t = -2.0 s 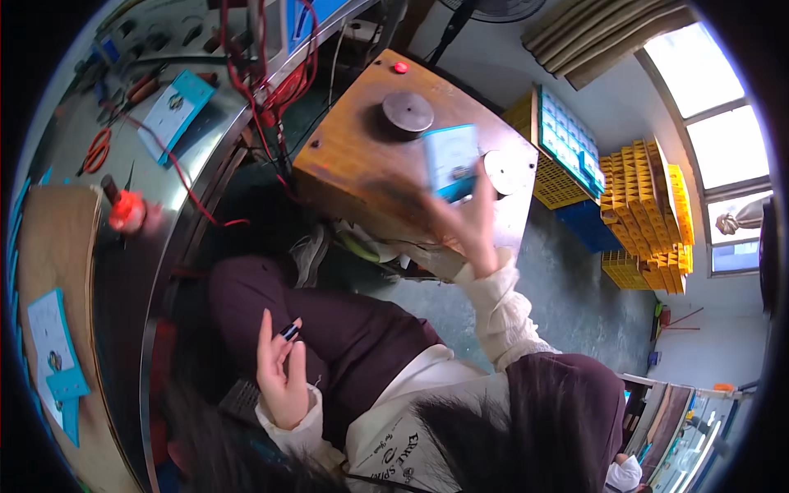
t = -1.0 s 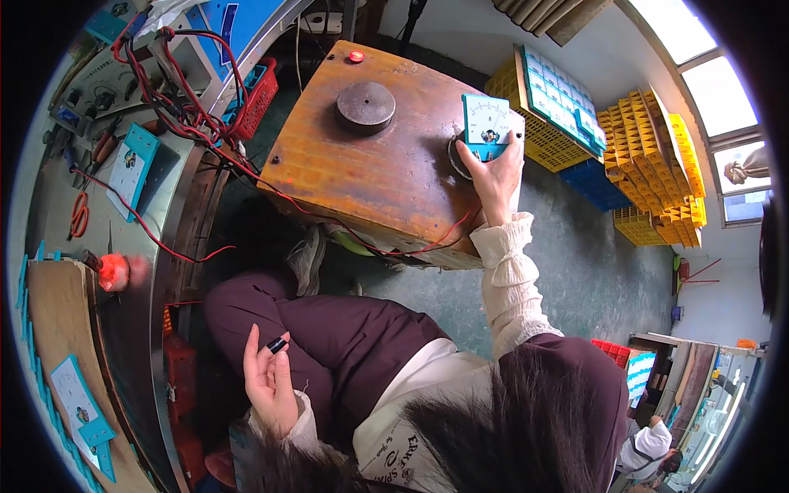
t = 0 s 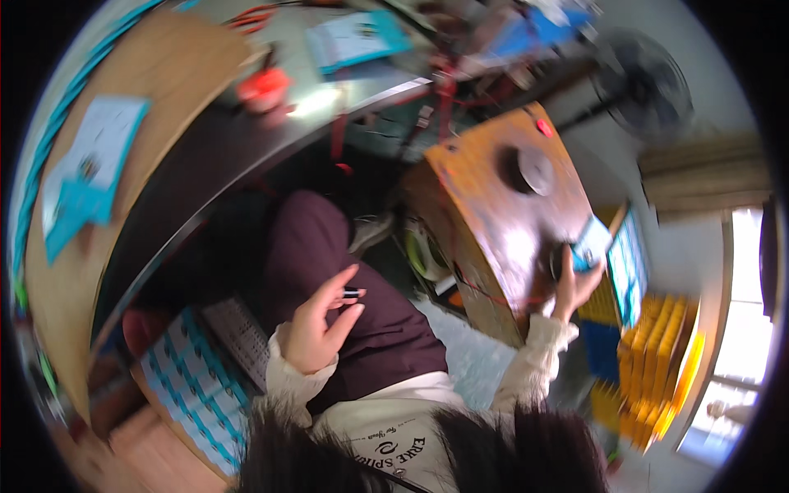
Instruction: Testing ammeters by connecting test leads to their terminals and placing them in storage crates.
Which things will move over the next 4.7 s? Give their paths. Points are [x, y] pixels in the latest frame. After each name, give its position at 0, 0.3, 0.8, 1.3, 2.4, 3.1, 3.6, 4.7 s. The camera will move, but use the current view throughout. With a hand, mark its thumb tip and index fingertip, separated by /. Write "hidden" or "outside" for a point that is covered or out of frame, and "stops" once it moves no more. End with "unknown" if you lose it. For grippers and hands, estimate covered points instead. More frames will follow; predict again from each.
blue and white ammeter: [590, 244] [486, 205] [237, 286] [251, 277] [251, 276] [233, 276] [200, 466] hidden
red alligator clip test lead: hidden hidden [286, 319] [304, 311] [303, 310] [353, 309] [285, 305] [295, 324]
black alligator clip test lead: hidden hidden [267, 340] [277, 333] [278, 331] [281, 326] hidden hidden
small black cylindrical tool: [350, 296] [334, 285] hidden hidden hidden hidden hidden [59, 323]
left hand: [358, 310]/[353, 271] [345, 300]/[333, 265] [239, 328]/[223, 296] [249, 318]/[231, 282] [252, 318]/[233, 283] [255, 319]/[235, 293] [216, 465]/[216, 466] [32, 333]/[46, 294]
right hand: [568, 248]/[598, 253] [439, 236]/[510, 208] [285, 330]/[287, 320] [300, 322]/[303, 310] [300, 323]/[302, 305] [344, 317]/[351, 307] [276, 316]/[273, 304] [290, 330]/[287, 319]

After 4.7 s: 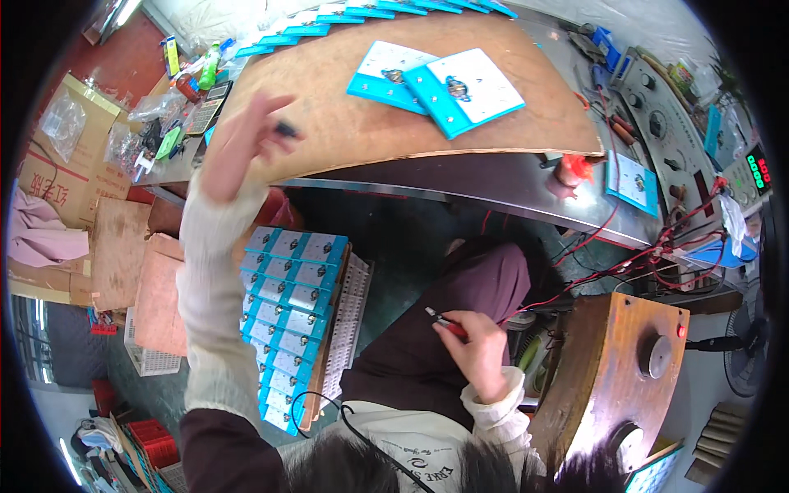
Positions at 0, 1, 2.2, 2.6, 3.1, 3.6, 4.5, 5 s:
blue and white ammeter: [465, 92] [438, 245] [454, 256] [549, 311] [633, 446] [633, 445] [633, 443] [644, 446]
red alligator clip test lead: [451, 327] [471, 347] [472, 306] hidden hidden hidden hidden hidden
black alligator clip test lead: hidden [454, 327] [448, 312] hidden hidden hidden hidden hidden
small black cylindrical tool: [286, 129] hidden hidden [503, 301] [507, 400] [506, 421] [533, 438] [490, 346]
left hand: [258, 100]/[292, 102] [423, 265]/[419, 232] [436, 279]/[427, 244] [498, 358]/[505, 288] [499, 473]/outside [493, 480]/[485, 492] [519, 486]/outside [488, 365]/[488, 355]
right hand: [442, 326]/[450, 317] [446, 334]/[462, 329] [460, 313]/[494, 290] [507, 342]/[584, 326] [625, 431]/[634, 464] [626, 430]/[635, 464] [624, 432]/[635, 463] [633, 431]/[646, 454]

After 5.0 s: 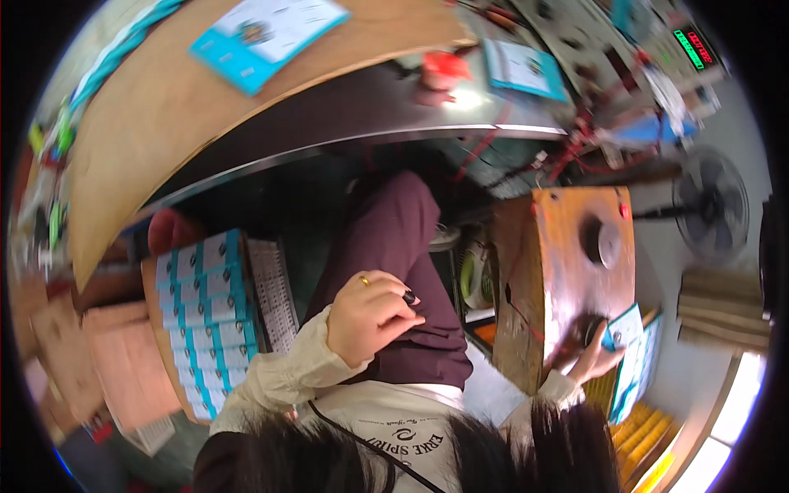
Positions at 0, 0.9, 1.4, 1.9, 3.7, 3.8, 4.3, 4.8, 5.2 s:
blue and white ammeter: [623, 329] [339, 226] [351, 225] [343, 227] [203, 440] [209, 432] hidden hidden hidden
blue and white ammeter: [268, 33] [268, 33] [268, 33] [268, 33] [268, 33] [268, 33] [268, 33] [268, 33] [243, 59]
red alligator clip test lead: hidden [378, 278] [386, 276] [383, 278] [417, 232] [417, 232] [388, 266] [385, 281] [440, 276]
small black cylindrical tool: [409, 297] hidden hidden hidden hidden hidden hidden [155, 83] hidden
left hand: [415, 317]/[411, 308] [321, 262]/[316, 226] [334, 261]/[329, 228] [327, 262]/[323, 230] [211, 441]/[206, 443] [219, 439]/[215, 439] [192, 404]/[189, 417] [143, 84]/[156, 62] [211, 117]/[217, 101]
right hand: [605, 321]/[628, 339] [369, 286]/[379, 276] [379, 284]/[389, 272] [375, 284]/[386, 272] [401, 239]/[415, 228] [401, 241]/[415, 231] [374, 271]/[380, 255] [373, 284]/[386, 276] [427, 278]/[440, 269]

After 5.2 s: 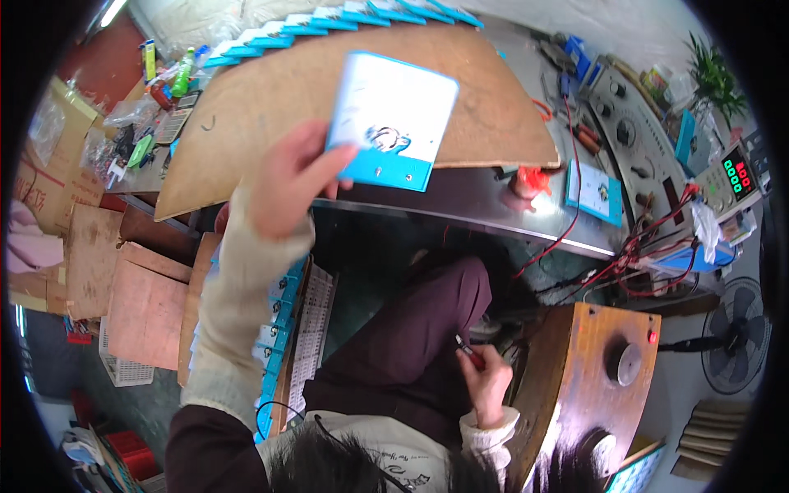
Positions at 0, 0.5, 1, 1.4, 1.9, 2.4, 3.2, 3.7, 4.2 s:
blue and white ammeter: [392, 122] [401, 249] [394, 258] [394, 261] [417, 268] [567, 372] [613, 449] [628, 419] [640, 386]
red alligator clip test lead: [472, 355] [454, 349] [417, 328] [428, 323] [434, 322] hidden hidden hidden hidden
black alligator clip test lead: hidden [440, 333] [393, 321] [392, 320] [409, 325] hidden hidden hidden hidden
small black cylindrical tool: hidden hidden hidden hidden hidden [467, 367] [458, 344] [450, 333] [436, 317]
left hand: [351, 154]/[354, 141] [385, 279]/[384, 248] [374, 283]/[375, 252] [376, 286]/[375, 256] [395, 290]/[401, 271] [456, 377]/[476, 330] [451, 353]/[469, 320] [445, 341]/[460, 308] [430, 327]/[447, 297]
right hand: [461, 353]/[474, 349] [428, 340]/[444, 334] [397, 332]/[423, 315] [421, 326]/[432, 323] [425, 326]/[455, 307] [530, 391]/[587, 395] [600, 437]/[613, 467] unknown

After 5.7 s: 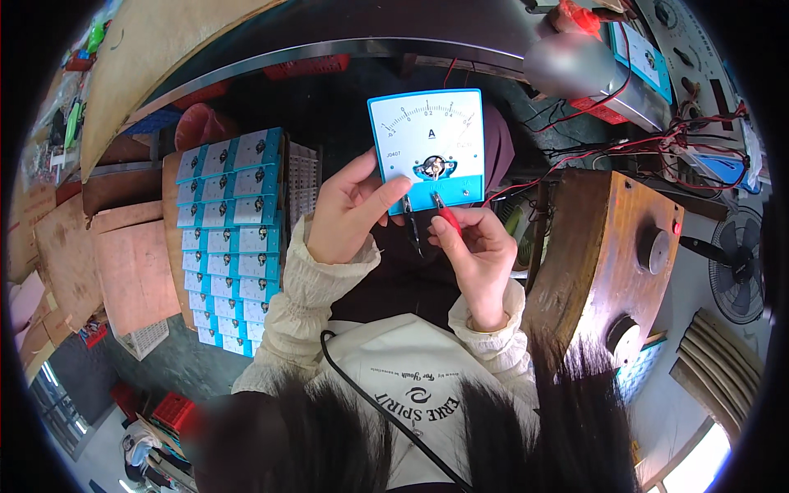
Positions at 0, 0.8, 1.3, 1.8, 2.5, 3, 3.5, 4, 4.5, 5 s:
blue and white ammeter: [428, 150] [457, 155] [456, 154] [430, 133] [162, 230] [172, 172] hidden hidden hidden hidden
red alligator clip test lead: [448, 217] [471, 223] [471, 223] [478, 207] [486, 189] hidden hidden hidden hidden [433, 114]
black alligator clip test lead: [411, 224] [439, 228] [438, 227] hidden hidden hidden hidden hidden hidden hidden
left hand: [405, 185]/[401, 146] [434, 183]/[431, 153] [433, 188]/[428, 150] [414, 173]/[412, 144] [179, 232]/[173, 232] [180, 176]/[179, 176] [129, 192]/[119, 193] unknown
right hand: [436, 224]/[444, 216] [457, 228]/[468, 221] [461, 229]/[470, 221] [506, 237]/[512, 233] [468, 194]/[475, 181] [553, 235]/[559, 228] [460, 173]/[467, 159] [426, 121]/[435, 112] [426, 115]/[435, 103] [428, 118]/[437, 106]

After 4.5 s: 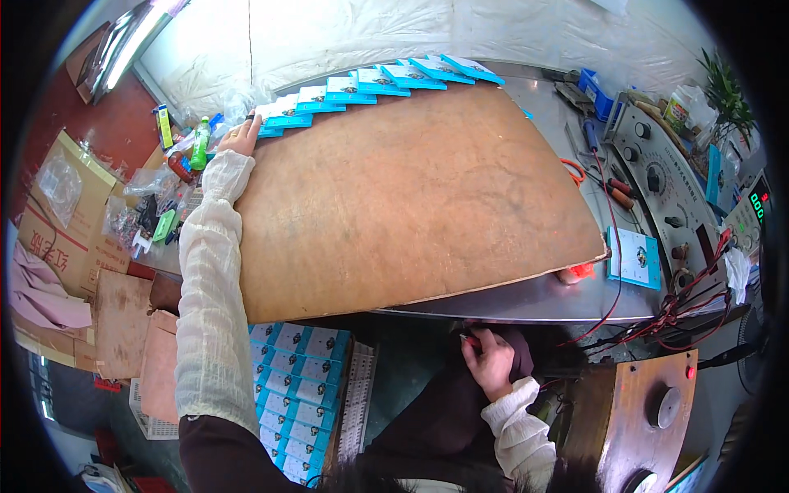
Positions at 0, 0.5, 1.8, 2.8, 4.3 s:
blue and white ammeter: [287, 112] [287, 112] [287, 119] [347, 183] [465, 368]
blue and white ammeter: [266, 121] [266, 121] [257, 121] [296, 180] hidden
blue and white ammeter: [245, 129] [238, 135] [235, 135] [254, 211] hidden
red alligator clip test lead: hidden [472, 343] [473, 341] hidden [498, 418]
left hand: [246, 137]/[263, 117] [252, 139]/[272, 118] [255, 142]/[266, 118] [238, 220]/[244, 238] [446, 389]/[439, 353]
right hand: [467, 343]/[475, 333] [468, 345]/[476, 336] [467, 341]/[476, 333] [507, 410]/[515, 405] [476, 426]/[501, 410]

